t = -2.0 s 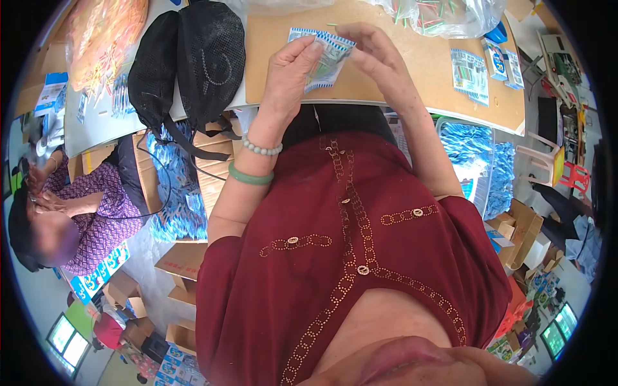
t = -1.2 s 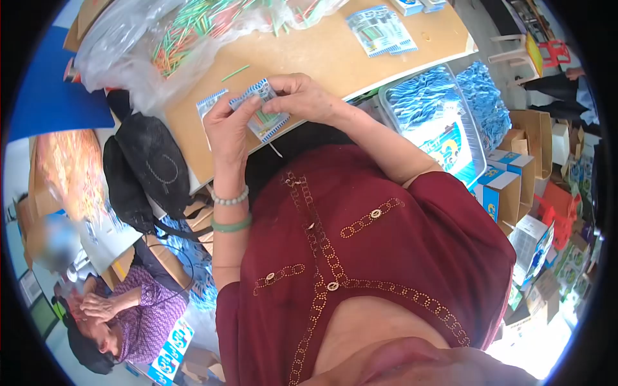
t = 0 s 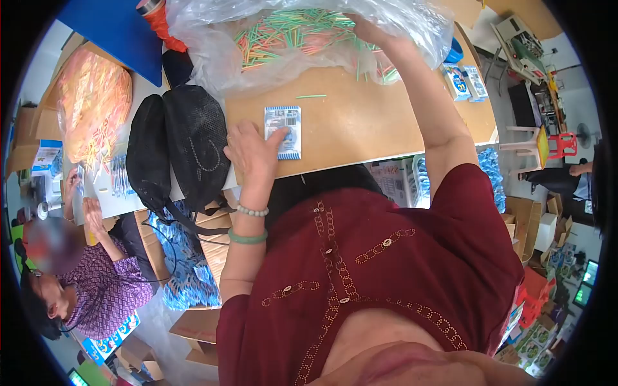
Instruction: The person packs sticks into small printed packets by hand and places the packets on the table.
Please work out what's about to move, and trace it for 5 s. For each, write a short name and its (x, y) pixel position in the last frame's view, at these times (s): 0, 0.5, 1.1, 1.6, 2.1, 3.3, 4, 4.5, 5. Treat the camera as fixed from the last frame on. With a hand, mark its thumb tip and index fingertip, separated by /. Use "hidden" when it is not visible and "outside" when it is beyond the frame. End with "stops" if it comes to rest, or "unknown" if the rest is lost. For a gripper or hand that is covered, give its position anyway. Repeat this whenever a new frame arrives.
small blue printed packet: (283, 131) (283, 131) (267, 130) (242, 132) (274, 132) (330, 112) (344, 124) (345, 121) (332, 126)
bunch of green sticks: hidden hidden hidden hidden (353, 70) (368, 86) hidden hidden (371, 129)
left hand: (281, 133)/(256, 132) (274, 133)/(258, 134) (250, 122)/(247, 130) (238, 127)/(237, 124) (279, 128)/(283, 121) (322, 110)/(320, 105) (373, 126)/(362, 117) (346, 125)/(335, 115) (324, 126)/(319, 133)
right hand: (352, 15)/(348, 1) (337, 27)/(332, 12) (350, 7)/outside (344, 16)/(345, 8) (347, 72)/(343, 64) (359, 85)/(358, 79) (338, 118)/(339, 111) (348, 138)/(345, 120) (359, 120)/(351, 112)

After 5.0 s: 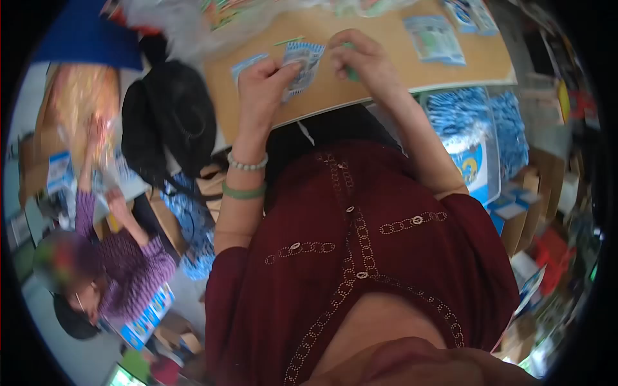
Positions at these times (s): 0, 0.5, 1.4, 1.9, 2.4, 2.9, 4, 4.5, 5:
small blue printed packet: (302, 66) (296, 71) (311, 71) (317, 76) (313, 83) (308, 74) (325, 62) (429, 39) (429, 39)
bunch of green sticks: (350, 63) (326, 66) (323, 36) (319, 47) (312, 56) hidden hidden hidden hidden
left hand: (294, 68)/(292, 76) (290, 77)/(283, 87) (314, 81)/(302, 89) (317, 86)/(302, 95) (312, 88)/(298, 96) (302, 75)/(302, 73) (326, 68)/(324, 59) (300, 77)/(298, 71) (260, 81)/(254, 74)
right hand: (333, 55)/(324, 47) (311, 60)/(304, 58) (337, 8)/(330, 13) (334, 20)/(326, 22) (319, 36)/(310, 40) (304, 54)/(296, 53) (333, 75)/(323, 62) (388, 37)/(387, 25) (301, 50)/(294, 46)

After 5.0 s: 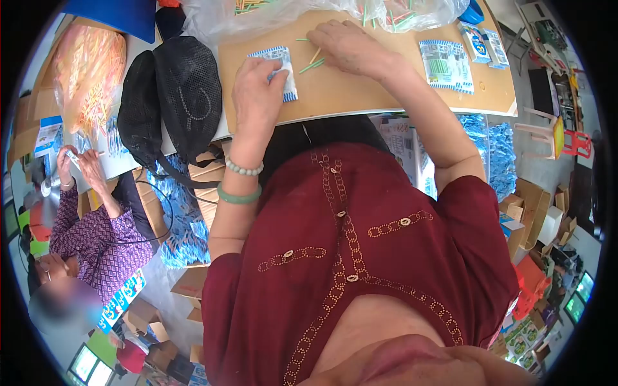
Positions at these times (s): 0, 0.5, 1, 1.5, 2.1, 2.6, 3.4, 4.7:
small blue printed packet: (275, 72) (275, 72) (275, 72) (274, 72) (279, 73) (274, 74) (274, 76) (299, 77)
thin green stick: (302, 40) (305, 61) hidden hidden hidden hidden hidden hidden
left hand: (283, 74)/(277, 66) (265, 83)/(245, 88) (264, 80)/(248, 90) (271, 79)/(251, 90) (267, 64)/(261, 64) (351, 48)/(349, 30) (271, 72)/(256, 79) (298, 66)/(301, 66)
right hand: (327, 51)/(322, 46) (326, 66)/(326, 61) outside outside (366, 4)/(362, 9) (329, 54)/(327, 40) (330, 60)/(328, 58) (310, 67)/(305, 68)

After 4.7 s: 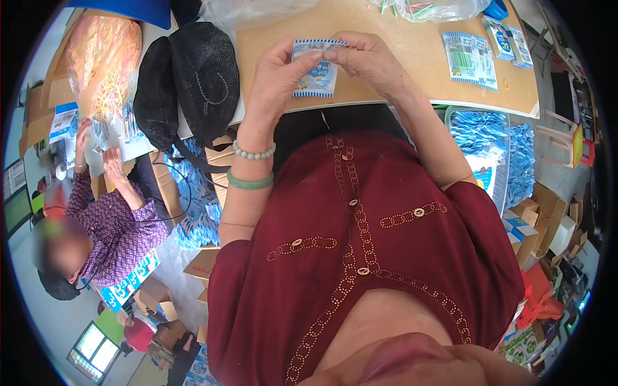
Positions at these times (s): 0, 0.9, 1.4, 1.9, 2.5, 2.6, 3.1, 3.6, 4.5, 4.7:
small blue printed packet: (318, 64) (315, 67) (311, 60) (330, 59) (330, 63) (330, 64) (328, 67) (320, 53) (375, 59) (447, 53)
bunch of green and pink sticks: hidden (378, 35) (370, 39) (350, 22) (343, 36) (343, 37) hidden hidden hidden hidden
left hand: (317, 52)/(319, 53) (314, 64)/(303, 73) (312, 64)/(297, 75) (331, 70)/(312, 77) (333, 70)/(318, 76) (333, 71)/(316, 78) (329, 67)/(324, 74) (304, 48)/(318, 44) (356, 44)/(361, 39) (330, 43)/(337, 37)
right hand: (328, 54)/(323, 55) (376, 8)/(371, 13) (360, 34)/(357, 35) outside (354, 8)/(348, 17) (355, 9)/(351, 18) (333, 24)/(329, 44) (337, 54)/(327, 37) (384, 66)/(376, 54) (447, 59)/(447, 51)

